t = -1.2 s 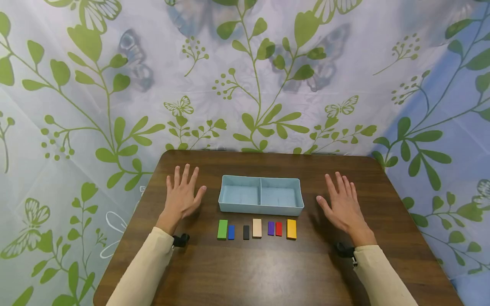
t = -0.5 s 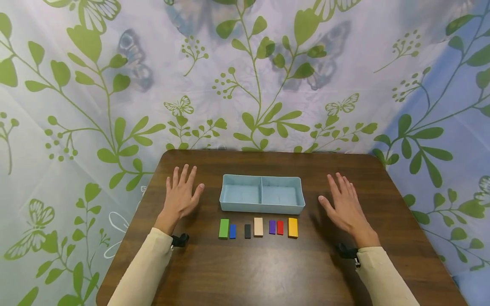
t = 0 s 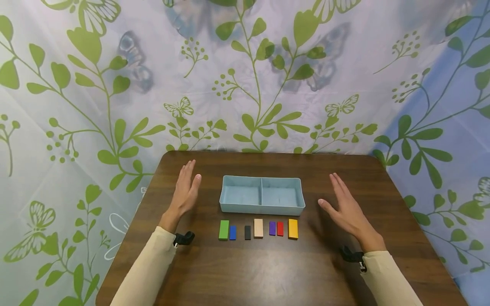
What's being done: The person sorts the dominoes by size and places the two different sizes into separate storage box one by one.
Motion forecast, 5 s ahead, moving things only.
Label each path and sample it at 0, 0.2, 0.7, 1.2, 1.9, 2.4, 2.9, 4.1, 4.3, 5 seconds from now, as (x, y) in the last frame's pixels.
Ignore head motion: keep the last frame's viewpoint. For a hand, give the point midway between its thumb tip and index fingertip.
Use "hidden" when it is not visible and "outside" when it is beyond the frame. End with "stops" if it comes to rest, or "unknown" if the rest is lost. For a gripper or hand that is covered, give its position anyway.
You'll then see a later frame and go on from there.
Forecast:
left hand: (200, 168) (200, 166) (203, 166) (210, 168) (221, 172) (226, 178) stops
right hand: (329, 188) (328, 190) (323, 196) (319, 205) (311, 220) (305, 228) (300, 230) stops

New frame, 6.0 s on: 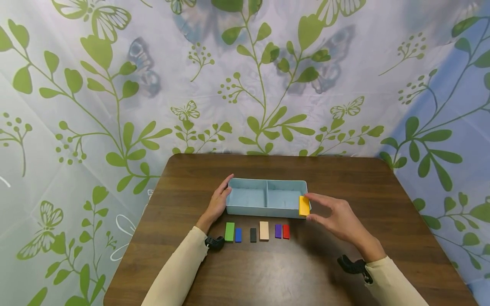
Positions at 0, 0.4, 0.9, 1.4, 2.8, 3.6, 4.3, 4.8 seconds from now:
yellow domino: (305, 206) (302, 200) (295, 194) (289, 193) (275, 194) (272, 196) stops
right hand: (311, 208) (308, 201) (300, 196) (294, 194) (279, 194) (274, 196) stops

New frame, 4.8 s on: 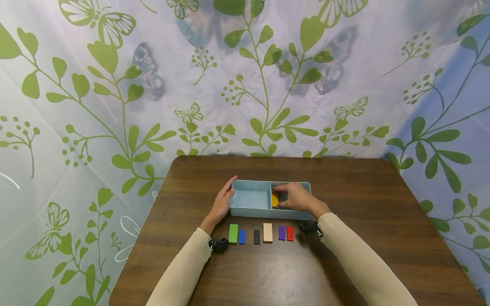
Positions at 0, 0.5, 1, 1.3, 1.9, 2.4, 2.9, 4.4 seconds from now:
right hand: (278, 199) (282, 195) (289, 199) (291, 205) (292, 218) (285, 227) (281, 231) (273, 232)

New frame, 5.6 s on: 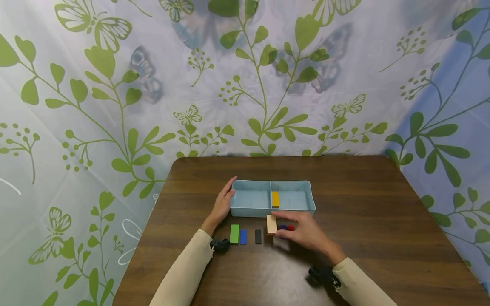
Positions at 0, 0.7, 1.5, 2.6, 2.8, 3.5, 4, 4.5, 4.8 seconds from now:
beige wooden domino: (272, 224) (282, 208) (286, 196) (282, 197) stops
right hand: (277, 225) (289, 209) (293, 196) (286, 196) (285, 197) (285, 200) (285, 200) (285, 197) (285, 196)

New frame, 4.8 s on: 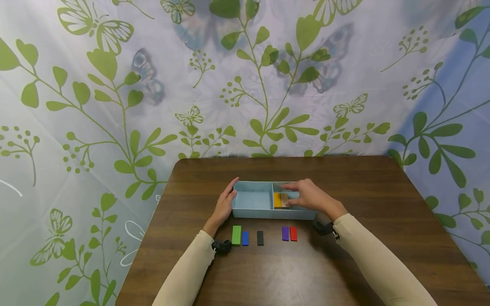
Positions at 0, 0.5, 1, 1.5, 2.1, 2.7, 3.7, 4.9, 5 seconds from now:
green domino: (237, 235) (237, 235) (237, 235) (237, 235) (237, 235) (237, 235) (237, 235) (242, 228) (244, 226)
right hand: (287, 197) (283, 200) (275, 207) (263, 220) (254, 230) (246, 234) (240, 235) (246, 227) (248, 226)

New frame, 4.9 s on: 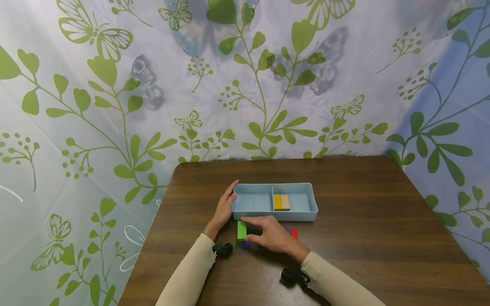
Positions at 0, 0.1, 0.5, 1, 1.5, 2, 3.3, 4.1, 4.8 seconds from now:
green domino: (242, 230) (244, 229) (251, 223) (264, 216) (279, 204) (291, 200) stops
right hand: (246, 229) (248, 228) (256, 223) (268, 216) (285, 205) (297, 200) stops

